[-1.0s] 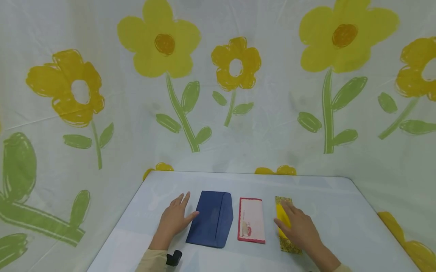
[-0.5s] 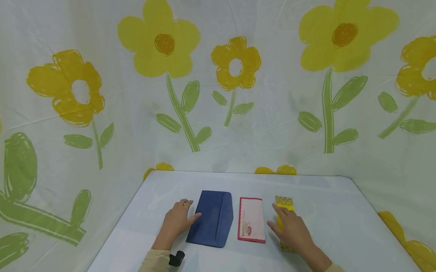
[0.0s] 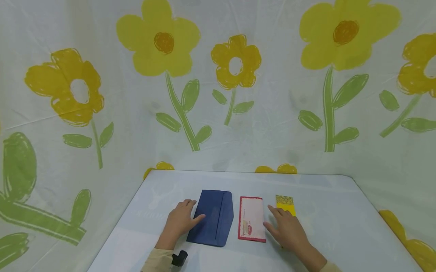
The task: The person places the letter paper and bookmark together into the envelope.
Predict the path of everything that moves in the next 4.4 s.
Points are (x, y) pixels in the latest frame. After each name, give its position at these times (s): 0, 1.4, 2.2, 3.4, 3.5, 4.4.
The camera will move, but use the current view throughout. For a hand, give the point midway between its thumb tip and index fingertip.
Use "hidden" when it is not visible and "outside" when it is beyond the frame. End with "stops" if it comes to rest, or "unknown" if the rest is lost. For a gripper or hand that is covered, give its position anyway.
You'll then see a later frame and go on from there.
left hand: (198, 211) (210, 211) unknown
right hand: (265, 218) (258, 219) (256, 219) (251, 219) (250, 219) (240, 216)

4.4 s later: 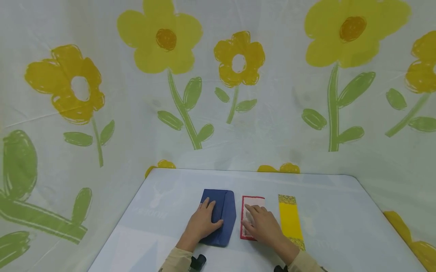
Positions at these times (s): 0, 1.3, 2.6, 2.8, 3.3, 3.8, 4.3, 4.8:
right hand: (242, 216) (233, 217) (231, 216) stops

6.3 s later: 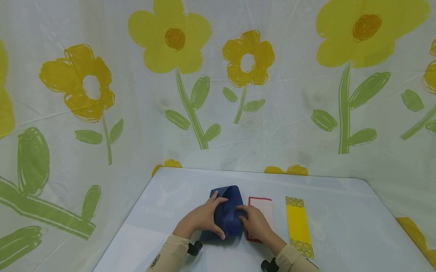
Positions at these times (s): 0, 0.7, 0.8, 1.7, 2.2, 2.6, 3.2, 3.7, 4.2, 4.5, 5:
red-bordered letter paper: (263, 209) (263, 209) (263, 209) (263, 209) (263, 209) (263, 209) (263, 209) (263, 220) stops
right hand: (237, 215) (238, 216) (238, 216) (243, 213) (248, 213) (253, 212) (263, 210) (267, 211) (266, 211) (266, 212) (263, 215)

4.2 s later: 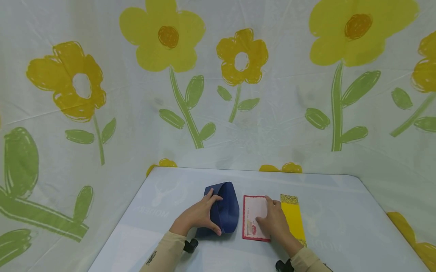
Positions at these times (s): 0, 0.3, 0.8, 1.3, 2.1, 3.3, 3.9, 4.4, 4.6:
red-bordered letter paper: (255, 218) (255, 218) (256, 217) (256, 216) (256, 216) (257, 211) stops

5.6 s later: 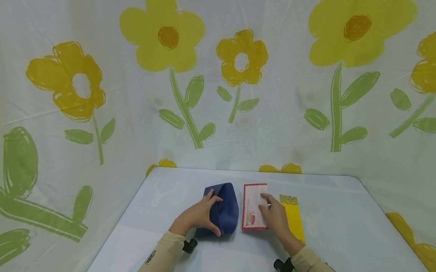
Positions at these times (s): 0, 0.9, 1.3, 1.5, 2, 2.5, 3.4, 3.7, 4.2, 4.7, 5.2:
red-bordered letter paper: (255, 207) (252, 205) (249, 206) (248, 207) (246, 208) (244, 209) (243, 208) (242, 208) (239, 209) (236, 212) (233, 212)
right hand: (260, 201) (255, 200) (253, 200) (252, 201) (250, 201) (248, 203) (246, 203) (246, 202) (243, 204) (240, 206) (237, 207)

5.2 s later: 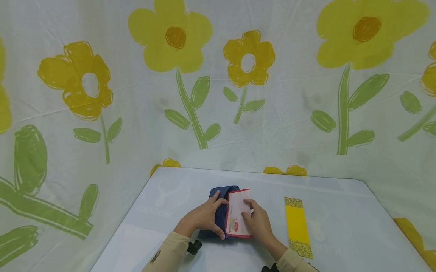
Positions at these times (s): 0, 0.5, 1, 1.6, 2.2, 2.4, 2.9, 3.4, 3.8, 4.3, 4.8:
red-bordered letter paper: (238, 213) (236, 214) (235, 214) (231, 214) (229, 214) stops
right hand: (242, 208) (240, 208) (241, 210) (236, 210) (233, 209) (233, 209) (231, 208) (231, 208) (229, 208) (228, 208) (231, 207)

